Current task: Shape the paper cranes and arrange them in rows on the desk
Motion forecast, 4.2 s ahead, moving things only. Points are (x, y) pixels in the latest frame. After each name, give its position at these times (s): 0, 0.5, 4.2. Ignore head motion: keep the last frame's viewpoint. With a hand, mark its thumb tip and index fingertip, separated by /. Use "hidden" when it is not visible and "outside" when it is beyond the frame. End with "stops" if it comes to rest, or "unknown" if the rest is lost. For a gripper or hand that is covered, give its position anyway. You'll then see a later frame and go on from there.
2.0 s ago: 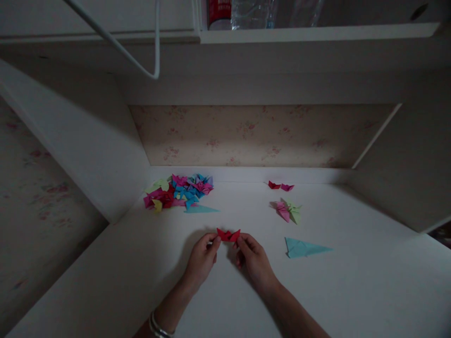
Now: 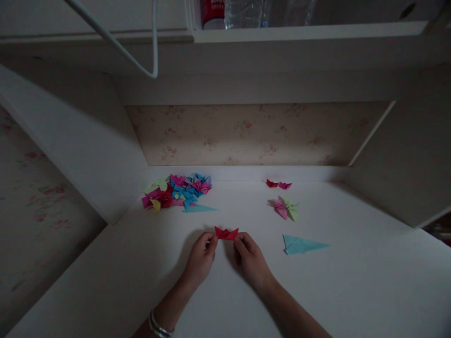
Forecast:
red origami boat: (226, 234) (229, 236) (290, 185)
left hand: (219, 236)/(220, 240) (221, 237)/(223, 242) (226, 248)/(230, 249)
right hand: (236, 237)/(233, 245) (238, 236)/(235, 241) (247, 248)/(252, 262)

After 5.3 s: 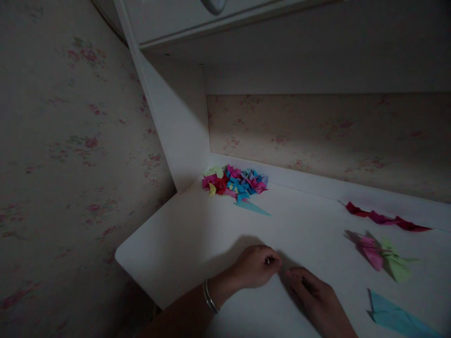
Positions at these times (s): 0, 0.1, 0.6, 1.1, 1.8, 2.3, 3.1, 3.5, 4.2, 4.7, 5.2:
blue origami boat: (243, 195) (243, 195) (243, 195) (243, 195) (243, 195) (243, 195) (243, 195) (245, 196) (306, 258) (304, 262) (307, 259)
left hand: (279, 265)/(283, 268) (279, 265)/(283, 268) (279, 265)/(284, 269) (279, 266)/(285, 270) (279, 267)/(285, 269) (279, 267)/(285, 271) (242, 202)/(244, 198) (244, 199)/(246, 200) (297, 243)/(299, 244) (293, 248)/(290, 254) (296, 256)/(293, 257)
right hand: (289, 276)/(287, 285) (288, 276)/(286, 284) (287, 276)/(286, 285) (286, 277)/(285, 285) (285, 278)/(284, 286) (286, 277)/(284, 285) (290, 269)/(288, 281) (289, 269)/(289, 282) (301, 266)/(297, 262) (311, 266)/(300, 264) (319, 265)/(310, 266)

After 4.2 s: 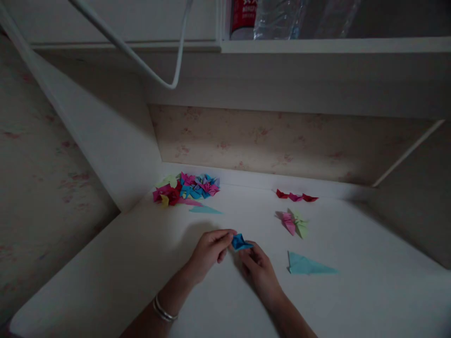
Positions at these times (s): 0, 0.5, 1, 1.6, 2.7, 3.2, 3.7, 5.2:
left hand: (232, 233)/(237, 233) (233, 238)/(234, 244) (236, 244)/(237, 246) (233, 241)/(233, 246) (233, 241)/(233, 245) (233, 240)/(234, 245) (234, 241)/(234, 245) (232, 241)/(232, 249)
right hand: (240, 251)/(238, 249) (246, 248)/(241, 250) (252, 245)/(248, 249) (251, 246)/(247, 250) (249, 247)/(246, 261) stops

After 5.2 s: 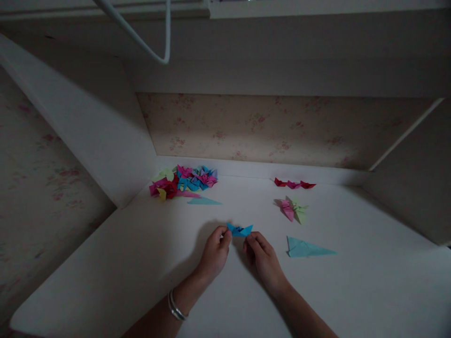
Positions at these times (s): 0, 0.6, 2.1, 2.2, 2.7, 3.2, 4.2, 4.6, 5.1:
blue origami boat: (240, 231) (240, 231) (240, 231) (240, 231) (240, 230) (240, 231) (252, 238) (266, 243) (265, 243)
left hand: (231, 230)/(232, 238) (232, 230)/(232, 237) (233, 230)/(232, 237) (233, 230)/(232, 237) (233, 230)/(232, 236) (233, 230)/(233, 237) (243, 238)/(243, 240) (251, 242)/(251, 249) (251, 242)/(252, 245)
right hand: (249, 235)/(246, 248) (249, 235)/(246, 248) (249, 235)/(247, 248) (249, 235)/(247, 248) (249, 235)/(246, 248) (249, 234)/(246, 247) (264, 240)/(261, 249) (279, 245)/(278, 256) (277, 246)/(277, 257)

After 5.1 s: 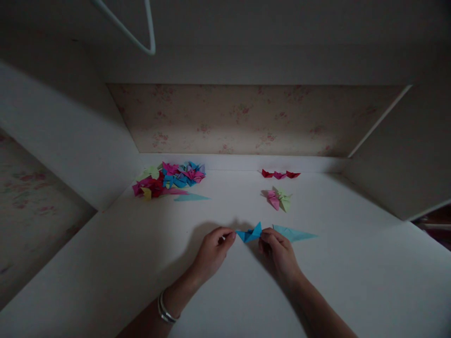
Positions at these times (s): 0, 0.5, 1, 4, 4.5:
blue origami boat: (249, 234) (244, 232) (244, 232) (312, 173) hidden
left hand: (235, 234)/(237, 237) (235, 235)/(237, 240) (235, 236)/(236, 243) (318, 171)/(314, 170) unknown
right hand: (261, 235)/(261, 246) (255, 234)/(253, 243) (254, 235)/(252, 244) unknown

